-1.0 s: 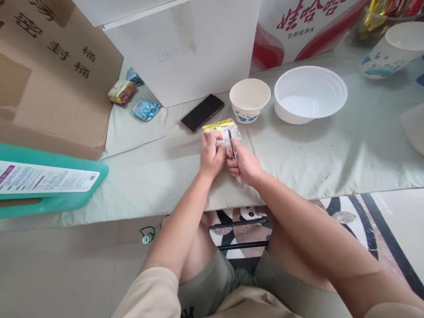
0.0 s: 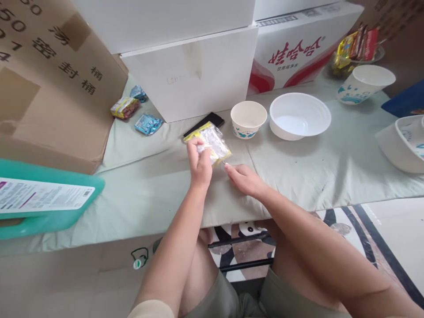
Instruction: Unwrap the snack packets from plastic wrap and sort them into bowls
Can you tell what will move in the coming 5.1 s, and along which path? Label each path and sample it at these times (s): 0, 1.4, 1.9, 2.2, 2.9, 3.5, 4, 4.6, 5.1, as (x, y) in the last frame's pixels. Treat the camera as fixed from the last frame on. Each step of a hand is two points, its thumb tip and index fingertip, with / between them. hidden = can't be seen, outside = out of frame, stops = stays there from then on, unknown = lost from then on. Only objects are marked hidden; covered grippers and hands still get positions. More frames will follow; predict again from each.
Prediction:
yellow snack packet bundle: (209, 143) (225, 176) (225, 176) (225, 176) (222, 177) (259, 156) (300, 105) (295, 122) (295, 122)
clear plastic wrap sheet: (212, 141) (235, 176) (226, 178) (229, 193) (222, 198) (223, 182) (230, 179) (224, 177) (218, 187)
left hand: (205, 150)/(200, 146) (187, 165)/(186, 166) (208, 183)/(209, 185) (208, 199)/(208, 197) (199, 174)/(196, 180) (190, 167)/(185, 174) (196, 164)/(189, 171) (195, 162)/(194, 165) (183, 177)/(179, 170)
right hand: (222, 163)/(234, 178) (286, 155)/(275, 156) (250, 183)/(248, 186) (252, 199)/(248, 198) (231, 191)/(225, 180) (262, 162)/(258, 149) (300, 102)/(308, 89) (248, 208)/(238, 193) (259, 230)/(237, 221)

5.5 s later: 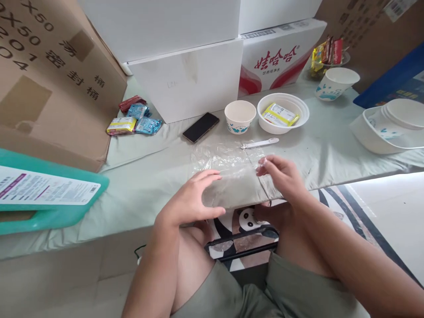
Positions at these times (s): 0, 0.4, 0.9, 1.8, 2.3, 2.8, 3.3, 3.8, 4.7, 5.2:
clear plastic wrap sheet: (229, 172) (235, 158) (235, 153) (233, 159) (232, 164) (240, 179) (241, 189) (238, 177) (231, 170) (234, 167)
left hand: (220, 204)/(222, 182) (202, 164)/(203, 166) (211, 161)/(207, 164) (196, 155)/(196, 159) (226, 173)/(230, 168) (220, 170)/(223, 160) (222, 164)/(216, 146) (231, 159)/(230, 159) (219, 155)/(217, 153) (224, 158)/(224, 153)
right hand: (261, 163)/(259, 168) (274, 146)/(268, 149) (268, 139)/(268, 146) (274, 151)/(271, 142) (232, 182)/(226, 166) (253, 168)/(251, 161) (244, 167)/(244, 168) (249, 159)/(253, 151) (244, 158)/(250, 142) (242, 159)/(245, 160)

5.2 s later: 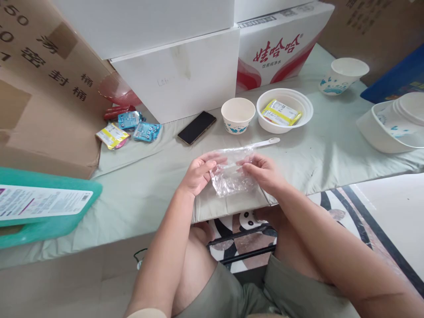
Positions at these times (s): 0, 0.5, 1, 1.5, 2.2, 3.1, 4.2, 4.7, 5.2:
clear plastic wrap sheet: (232, 172) (231, 170) (233, 163) (236, 166) (233, 163) (231, 130) hidden hidden hidden
pink translucent bowl: (119, 90) (119, 90) (119, 90) (119, 90) (119, 90) (119, 90) (119, 90) (116, 90) (113, 84)
clear plastic bowl: hidden hidden hidden (108, 78) (108, 78) (108, 78) (108, 78) (101, 74) (93, 70)
left hand: (220, 165)/(221, 157) (220, 167)/(223, 156) (220, 166)/(217, 156) (234, 171)/(232, 166) (218, 164)/(217, 160) (204, 155)/(204, 156) (169, 152)/(170, 154) (144, 159)/(145, 159) (139, 157)/(141, 159)
right hand: (241, 164)/(244, 164) (245, 160)/(243, 156) (245, 163)/(250, 152) (231, 171)/(242, 175) (232, 165)/(241, 166) (210, 112)/(220, 120) (188, 171)/(189, 172) (118, 107)/(115, 103) (115, 103)/(119, 105)

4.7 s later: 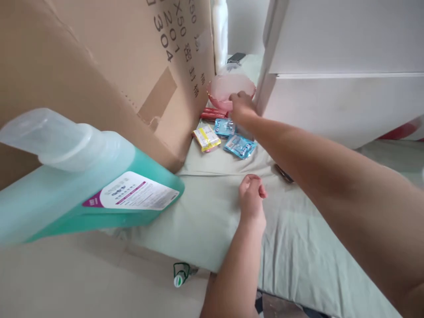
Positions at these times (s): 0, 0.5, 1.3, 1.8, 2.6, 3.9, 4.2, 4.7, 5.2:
pink translucent bowl: (231, 92) (229, 86) (241, 190) (232, 189) stops
clear plastic bowl: (236, 76) (231, 71) (237, 191) (235, 200) (235, 189) (233, 153) outside hidden hidden
paper bowl with blue print: hidden (236, 33) (239, 190) (244, 201) (244, 191) (275, 165) outside hidden hidden
left hand: (260, 183)/(257, 182) (252, 178)/(250, 179) outside (406, 301)/(397, 293) (379, 274)/(378, 276) (382, 258)/(376, 255) (408, 267)/(393, 266) unknown
right hand: (230, 110)/(228, 105) (227, 105)/(226, 107) (275, 226)/(276, 235) (270, 219)/(264, 205) (248, 171)/(234, 156) (300, 162)/(292, 160) outside unknown

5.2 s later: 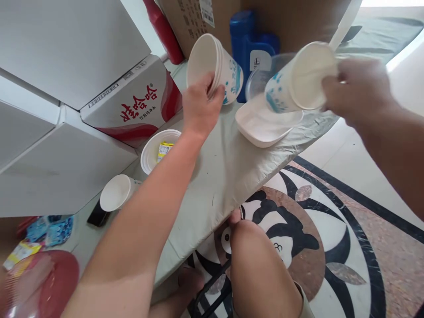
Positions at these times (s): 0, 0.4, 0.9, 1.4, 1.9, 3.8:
clear plastic bowl: (278, 87) (277, 102) (277, 118) stops
paper bowl with blue print: (303, 79) (328, 55) (283, 86) hidden hidden (291, 104)
stack of paper bowls: (214, 71) (252, 59) (280, 117) stops
left hand: (222, 89)/(218, 100) (262, 86)/(260, 94) (227, 141)/(236, 133) (94, 255)/(98, 247) (72, 295)/(72, 284) (151, 187)/(162, 186)
right hand: (328, 83)/(323, 85) (359, 62)/(345, 66) (312, 75)/(310, 73) (176, 187)/(175, 181) (127, 225)/(118, 216) (165, 189)/(164, 187)

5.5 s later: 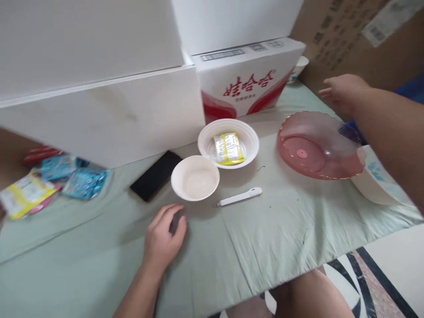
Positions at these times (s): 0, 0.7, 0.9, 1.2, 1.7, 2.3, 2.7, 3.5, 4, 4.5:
white utility knife: (240, 197) (240, 197) (240, 197) (240, 197) (240, 197) (240, 197) (240, 197) (240, 197) (244, 224) (232, 267)
wrapped blue snack packets: (85, 184) (85, 184) (85, 184) (85, 184) (84, 196) (158, 294) outside (204, 296) (194, 279) (202, 260)
left hand: (182, 215)/(186, 208) (132, 237)/(138, 227) (119, 247)/(125, 234) (79, 249)/(81, 244) (48, 255)/(43, 258) outside/(148, 281) outside/(178, 274) (182, 283)/(192, 267) (192, 308)/(185, 268) (209, 278)/(195, 260)

